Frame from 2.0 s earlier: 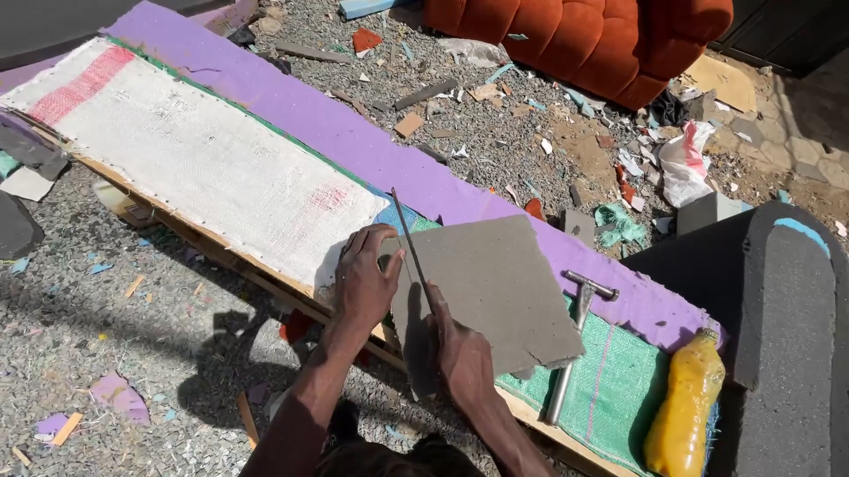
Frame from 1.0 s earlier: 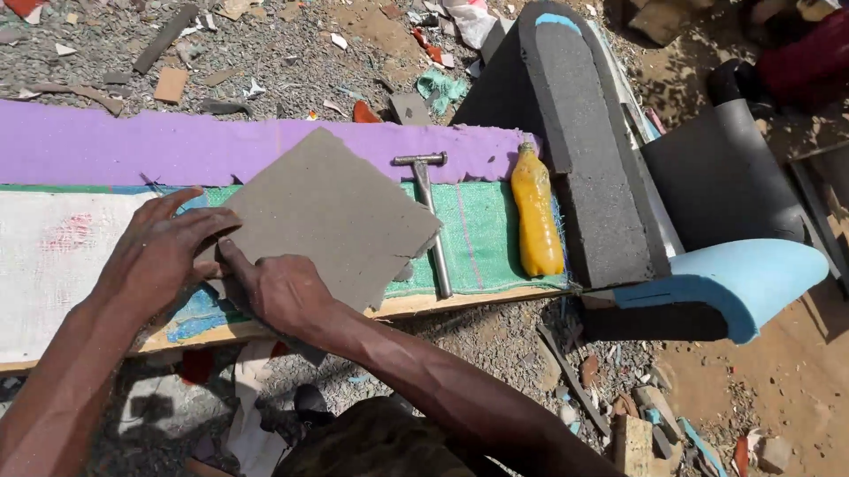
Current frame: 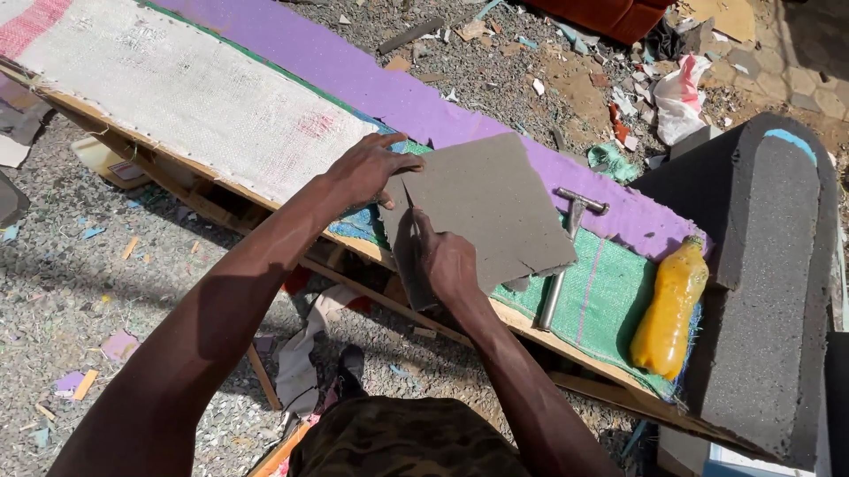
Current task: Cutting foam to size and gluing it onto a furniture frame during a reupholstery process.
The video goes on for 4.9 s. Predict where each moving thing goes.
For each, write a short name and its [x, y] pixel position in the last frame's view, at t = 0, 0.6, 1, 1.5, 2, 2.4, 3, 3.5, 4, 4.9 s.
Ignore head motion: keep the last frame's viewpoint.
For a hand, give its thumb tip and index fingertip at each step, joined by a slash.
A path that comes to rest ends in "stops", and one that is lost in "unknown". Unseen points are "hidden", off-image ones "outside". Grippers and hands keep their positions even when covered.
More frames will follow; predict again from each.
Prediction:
grey foam block: [486, 212] [486, 211] [485, 215] [484, 219] [479, 221] [481, 225] [486, 219] [477, 236] stops
grey foam strip: hidden hidden hidden hidden hidden hidden hidden hidden [392, 256] [382, 271]
thin metal saw blade: [410, 203] [423, 230] [426, 252] [439, 276] [449, 310] [458, 331] [487, 373] [458, 270] [410, 216] [414, 269]
left hand: [393, 206]/[425, 167] [395, 214]/[423, 168] [403, 203]/[434, 190] [426, 244]/[443, 195] [407, 240]/[435, 210] [414, 237]/[438, 213] [404, 229]/[443, 205] [409, 255]/[395, 312] [406, 284]/[390, 292] [388, 297]/[380, 304]
right hand: [427, 248]/[415, 216] [441, 276]/[431, 244] [466, 320]/[445, 268] [458, 331]/[461, 300] [458, 334]/[463, 343] [464, 344]/[470, 393] [510, 416]/[509, 468] [478, 348]/[482, 361] [431, 277]/[437, 279] [430, 330]/[443, 350]

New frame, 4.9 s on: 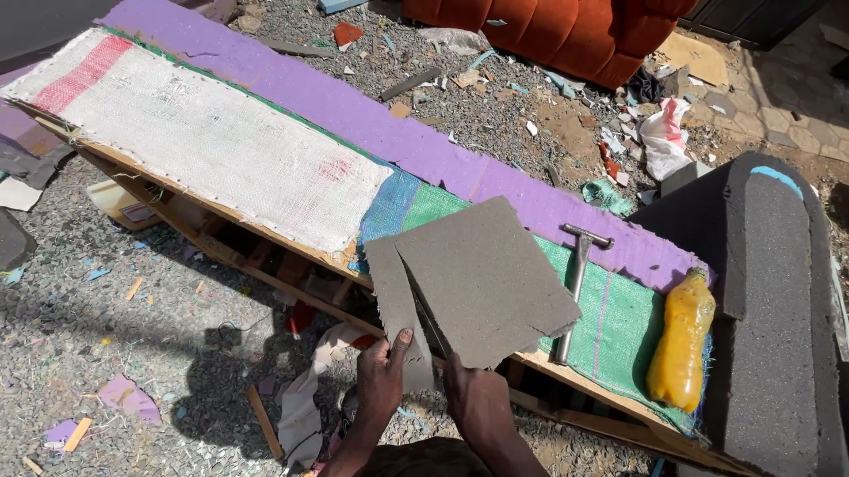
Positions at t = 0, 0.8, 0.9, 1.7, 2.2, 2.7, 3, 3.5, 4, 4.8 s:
grey foam block: [484, 281] [483, 278] [467, 269] [355, 197] stops
grey foam strip: [397, 307] [420, 300] [402, 288] [418, 294] [547, 333] [634, 364] [628, 353] [613, 342] [623, 335] [639, 330]
thin metal saw blade: [424, 305] [572, 230] [568, 232] [497, 251] stops
left hand: [404, 333]/[393, 340] [424, 321]/[396, 351] [406, 308]/[389, 318] [413, 325]/[403, 334] [539, 358]/[504, 370] [634, 391]/[593, 402] [634, 371]/[592, 381] [621, 366]/[581, 363] [622, 354]/[594, 364] [637, 346]/[608, 360]
right hand: [446, 366]/[457, 386] [572, 274]/[565, 287] [555, 282]/[539, 293] [560, 328]/[571, 323] [697, 403]/[691, 392] [761, 413]/[751, 399] [741, 386]/[727, 379] [734, 338]/[728, 335] [739, 315]/[734, 311] [716, 356]/[691, 338]

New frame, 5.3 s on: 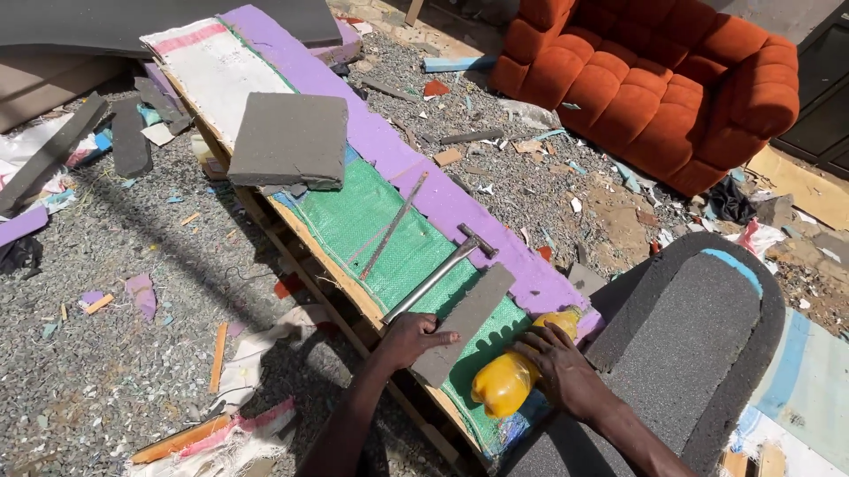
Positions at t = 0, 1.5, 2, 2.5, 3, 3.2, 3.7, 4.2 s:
plastic bottle of yellow glue: [523, 366] [523, 319] [519, 302] [517, 317] [521, 310] [517, 308] [521, 326] [531, 315]
left hand: [458, 337]/[414, 335] [458, 332]/[422, 355] [460, 332]/[413, 352] stops
right hand: [532, 381]/[508, 347] [514, 333]/[530, 301] [514, 318]/[529, 284] [525, 332]/[526, 305] [515, 325]/[519, 293] [513, 318]/[519, 292] [508, 331]/[527, 321] [519, 317]/[537, 313]

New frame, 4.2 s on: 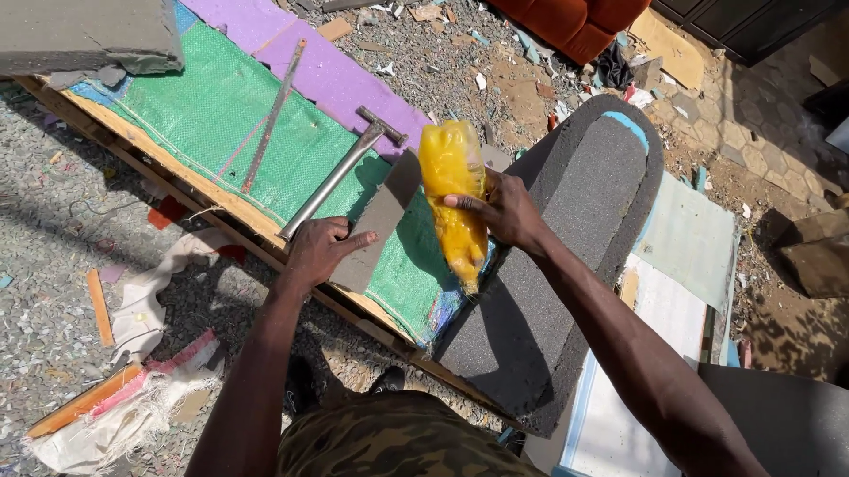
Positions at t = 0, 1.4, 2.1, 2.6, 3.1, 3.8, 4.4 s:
plastic bottle of yellow glue: [455, 201] [437, 241] [419, 264] [431, 261] [418, 290] [433, 307] [440, 291]
left hand: [377, 231]/[331, 258] [363, 231]/[328, 249] [364, 231]/[323, 247] [376, 226]/[336, 255] [376, 233]/[341, 256] [381, 241]/[353, 255] [370, 241]/[350, 253]
right hand: [443, 205]/[460, 198] [431, 249]/[433, 236] [412, 271]/[416, 258] [423, 261]/[431, 253] [406, 282]/[416, 272] [437, 307]/[426, 281] [450, 291]/[425, 272]

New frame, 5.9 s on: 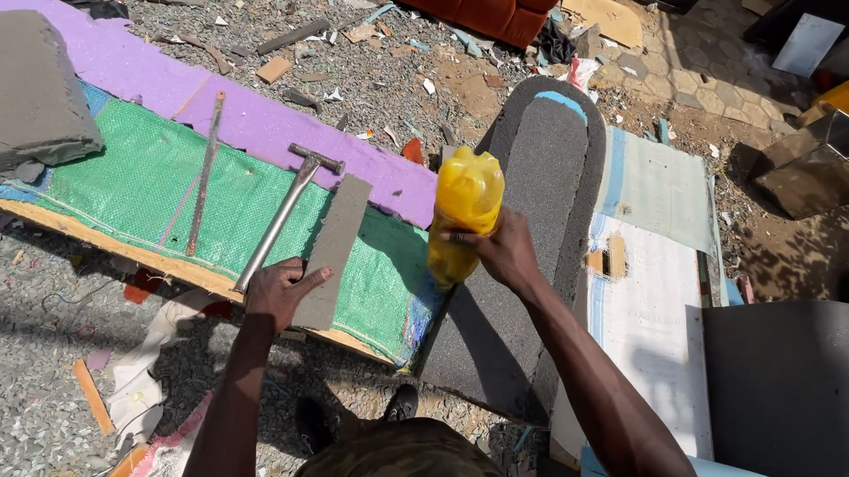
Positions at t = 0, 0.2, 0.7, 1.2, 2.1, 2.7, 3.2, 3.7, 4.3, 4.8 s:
grey foam strip: [333, 252] [333, 250] [332, 250] [331, 252] [330, 255] [326, 253] [329, 252] [328, 251] [342, 281] [362, 304]
plastic bottle of yellow glue: [463, 217] [468, 217] [458, 245] [442, 273] [471, 221] [441, 264] [443, 253] [449, 287] [522, 297] [512, 276]
left hand: [337, 261]/[288, 296] [329, 267]/[283, 302] [329, 266]/[276, 298] [326, 275]/[306, 282] [325, 272]/[307, 269] [326, 266]/[277, 294] [330, 277]/[278, 298] [323, 271]/[312, 285] [320, 304]/[338, 303] [351, 329]/[323, 346]
right hand: [447, 233]/[459, 214] [451, 234]/[467, 216] [432, 260]/[452, 241] [416, 285]/[439, 266] [457, 236]/[474, 208] [414, 275]/[434, 256] [423, 265]/[439, 249] [436, 288]/[445, 271] [514, 294]/[531, 274] [499, 280]/[515, 255]

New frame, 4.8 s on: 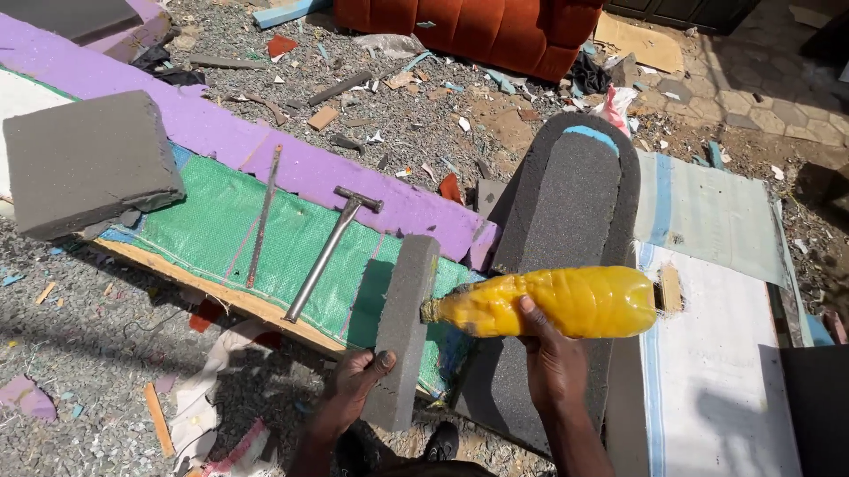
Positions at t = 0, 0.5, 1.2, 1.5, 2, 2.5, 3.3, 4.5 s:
grey foam strip: [402, 331] [404, 336] [397, 334] [396, 321] [389, 314] [386, 316] [364, 386] [364, 384]
plastic bottle of yellow glue: [544, 303] [539, 314] [540, 308] [523, 339] [514, 349] [527, 339] [608, 260] [597, 257]
left hand: [391, 355]/[366, 372] [395, 355]/[368, 376] [387, 355]/[357, 376] [384, 344]/[384, 367] [380, 336]/[356, 364] [378, 340]/[365, 368] [330, 397]/[342, 396] [309, 411]/[329, 403]
right hand: [530, 307]/[547, 283] [525, 312]/[550, 288] [521, 304]/[545, 280] [512, 340]/[525, 314] [499, 354]/[520, 321] [510, 338]/[533, 309] [603, 248]/[610, 237] [590, 255]/[602, 225]

